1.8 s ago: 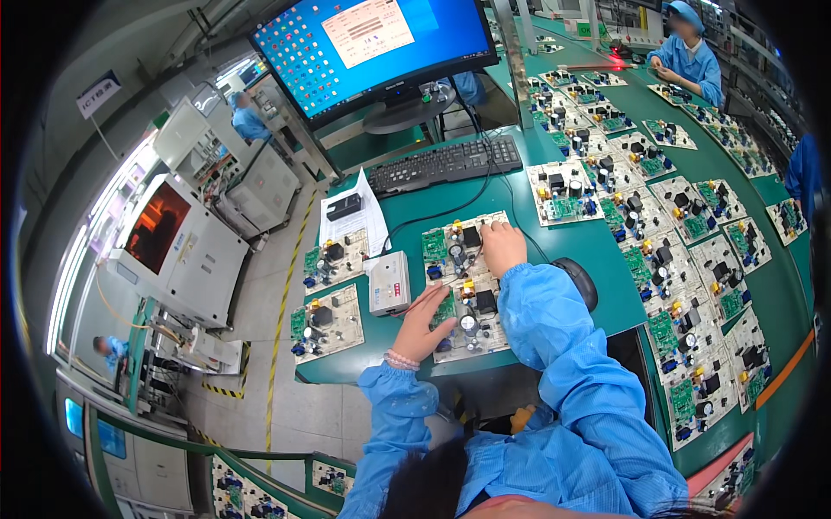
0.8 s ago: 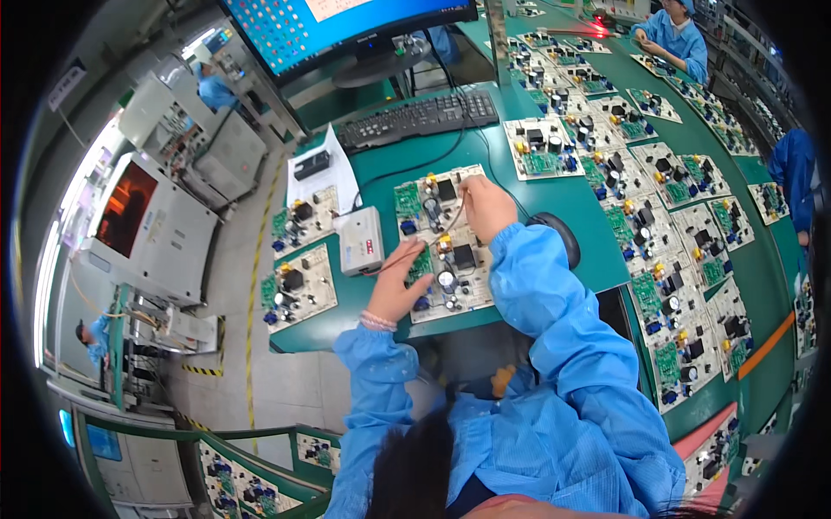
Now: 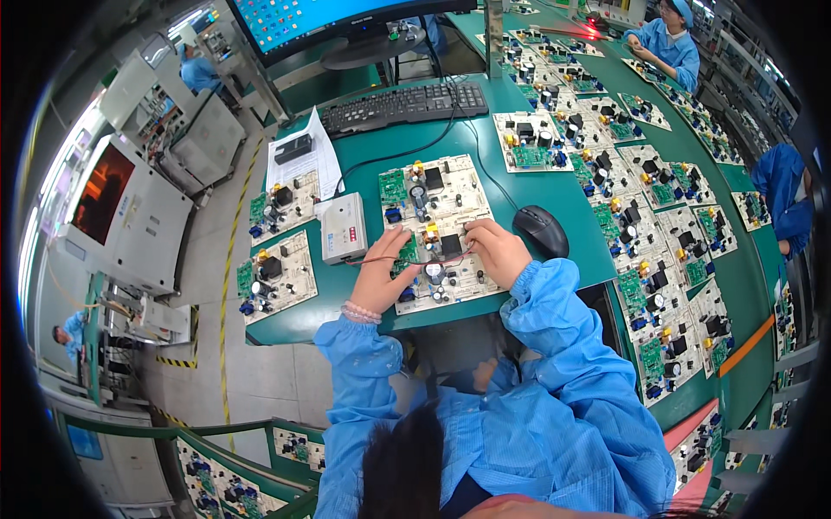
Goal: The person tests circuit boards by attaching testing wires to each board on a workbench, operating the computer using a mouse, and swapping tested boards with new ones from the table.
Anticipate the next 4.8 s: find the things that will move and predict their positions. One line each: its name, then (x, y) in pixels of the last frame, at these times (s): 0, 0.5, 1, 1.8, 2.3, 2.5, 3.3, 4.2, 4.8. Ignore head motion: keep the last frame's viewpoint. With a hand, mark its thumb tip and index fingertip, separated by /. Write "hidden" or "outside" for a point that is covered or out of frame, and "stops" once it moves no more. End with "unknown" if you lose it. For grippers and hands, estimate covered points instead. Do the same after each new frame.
red and black test wire: (418, 262) (417, 273) (413, 284) stops
right hand: (474, 248)/(470, 244) (473, 253)/(469, 246) (535, 241)/(534, 209) (529, 244)/(525, 215) (528, 244)/(524, 215) (528, 245)/(523, 215) (528, 237)/(527, 205) (439, 184)/(434, 165) (438, 171)/(440, 156)

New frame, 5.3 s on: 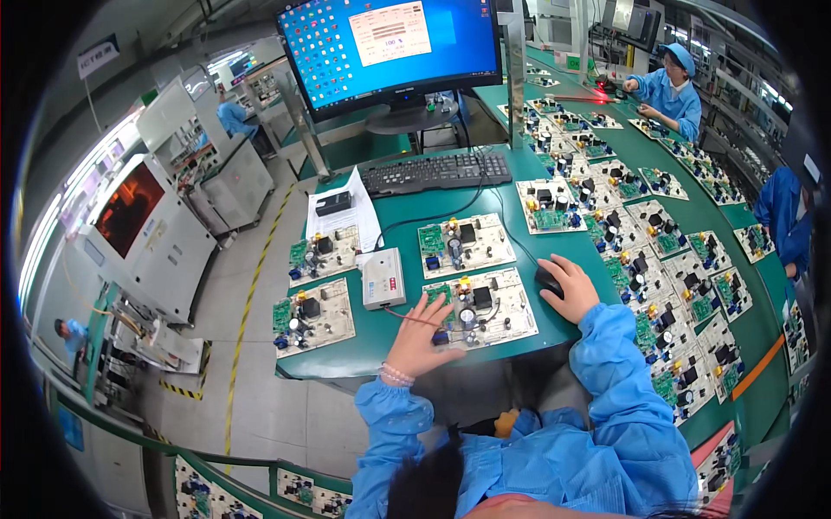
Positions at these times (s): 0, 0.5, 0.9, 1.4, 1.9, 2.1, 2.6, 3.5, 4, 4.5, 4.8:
cream and green circuit board: (466, 244) (466, 244) (466, 244) (463, 241) (528, 187) (729, 228) (764, 403) (768, 414) stops
cream and green circuit board: (480, 309) (480, 309) (480, 309) (480, 309) (480, 309) (480, 309) (472, 301) (466, 259) stops
cream and green circuit board: (731, 293) (731, 293) (731, 293) (731, 293) (731, 293) (731, 293) (731, 293) (747, 282) (617, 303) (453, 312) (457, 313)
right hand: (546, 293)/(543, 266) (550, 292)/(543, 270) (550, 294)/(544, 271) (471, 244)/(458, 223) (542, 179)/(538, 163) (728, 238)/(729, 218) (770, 410)/(771, 411) (750, 309)/(749, 300) (621, 326)/(617, 309) (442, 330)/(443, 321) (476, 308)/(479, 294)

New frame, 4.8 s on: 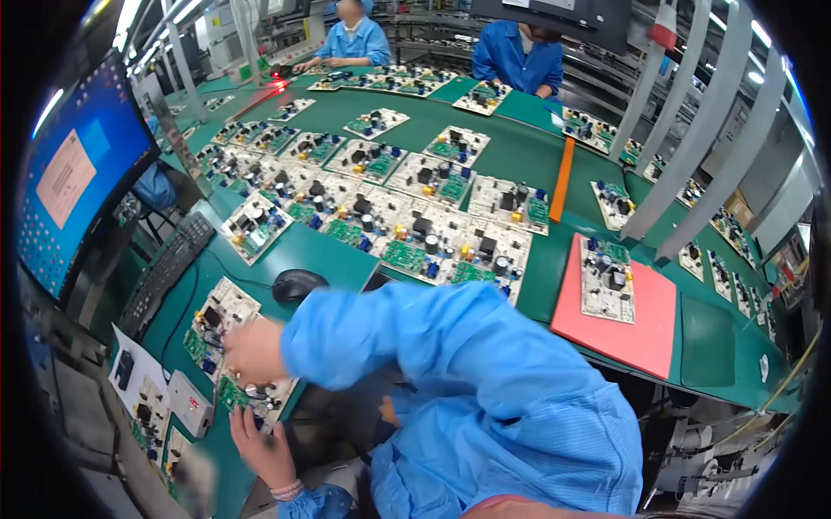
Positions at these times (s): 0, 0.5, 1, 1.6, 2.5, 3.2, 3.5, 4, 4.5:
cream and green circuit board: (457, 144) (462, 147) (432, 147) (412, 134) (345, 127) stops
red and black test wire: (225, 381) (225, 381) (225, 381) (225, 381) (225, 381) (230, 364) (237, 368) stops
left hand: (272, 426)/(245, 409) (278, 435)/(251, 420) (281, 440)/(253, 427) (281, 439)/(254, 426) (286, 430)/(256, 422) (281, 418)/(249, 408) stops
right hand: (254, 369)/(247, 356) (453, 158)/(471, 147) (429, 162)/(443, 158) (408, 155)/(416, 134) (283, 171)/(279, 167) (229, 303)/(216, 297) (231, 308)/(229, 307) stops

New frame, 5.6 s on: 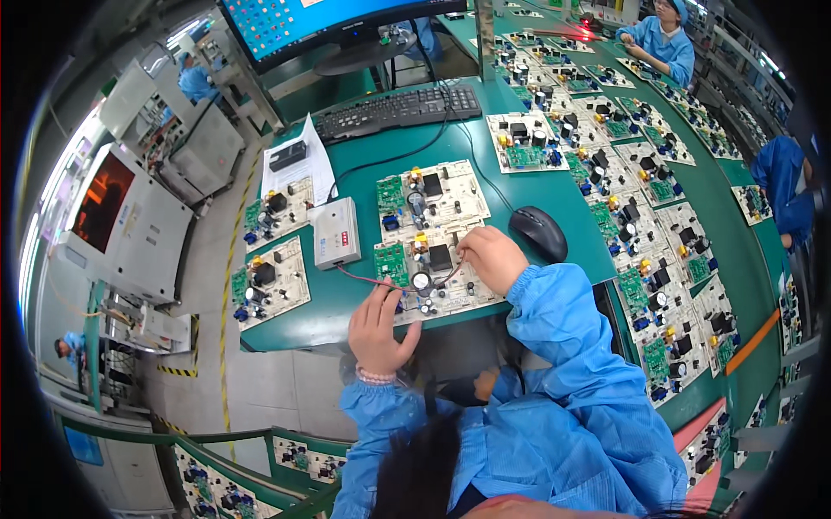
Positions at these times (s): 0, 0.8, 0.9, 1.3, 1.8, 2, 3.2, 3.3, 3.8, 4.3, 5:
right hand: (465, 253)/(461, 252) (530, 246)/(527, 215) (525, 250)/(519, 220) (526, 246)/(516, 220) unknown

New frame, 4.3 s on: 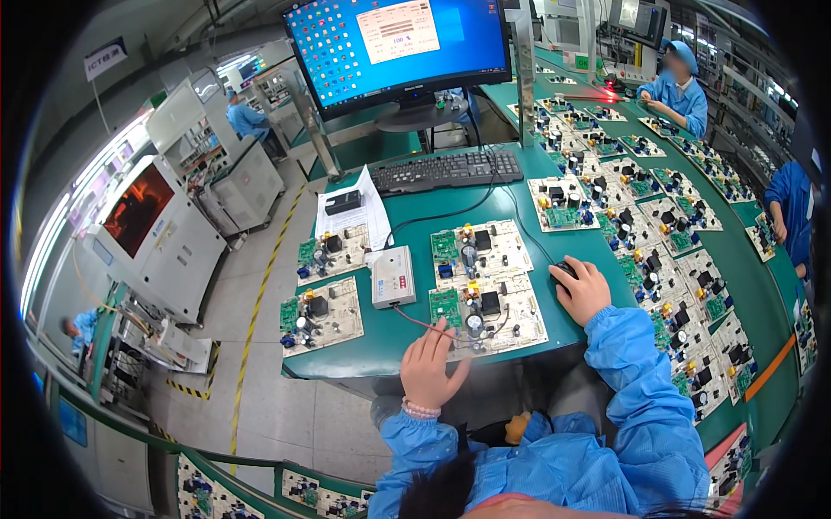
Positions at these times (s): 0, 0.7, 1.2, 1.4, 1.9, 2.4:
cream and green circuit board: (480, 253) (474, 251) (497, 200) (651, 175) (782, 404) (778, 418)
cream and green circuit board: (488, 317) (488, 317) (484, 316) (485, 313) (472, 305) (487, 290)
red and black test wire: (453, 336) (453, 336) (437, 332) (435, 329) (422, 323) (440, 313)
left hand: (465, 358)/(452, 331) (464, 354)/(451, 329) (450, 354)/(436, 331) (452, 349)/(437, 326) (440, 342)/(424, 324) (447, 329)/(438, 302)
right hand: (561, 289)/(553, 269) (488, 237)/(479, 226) (488, 203)/(495, 180) (664, 174)/(673, 166) (788, 376)/(791, 379) (771, 276)/(775, 267)

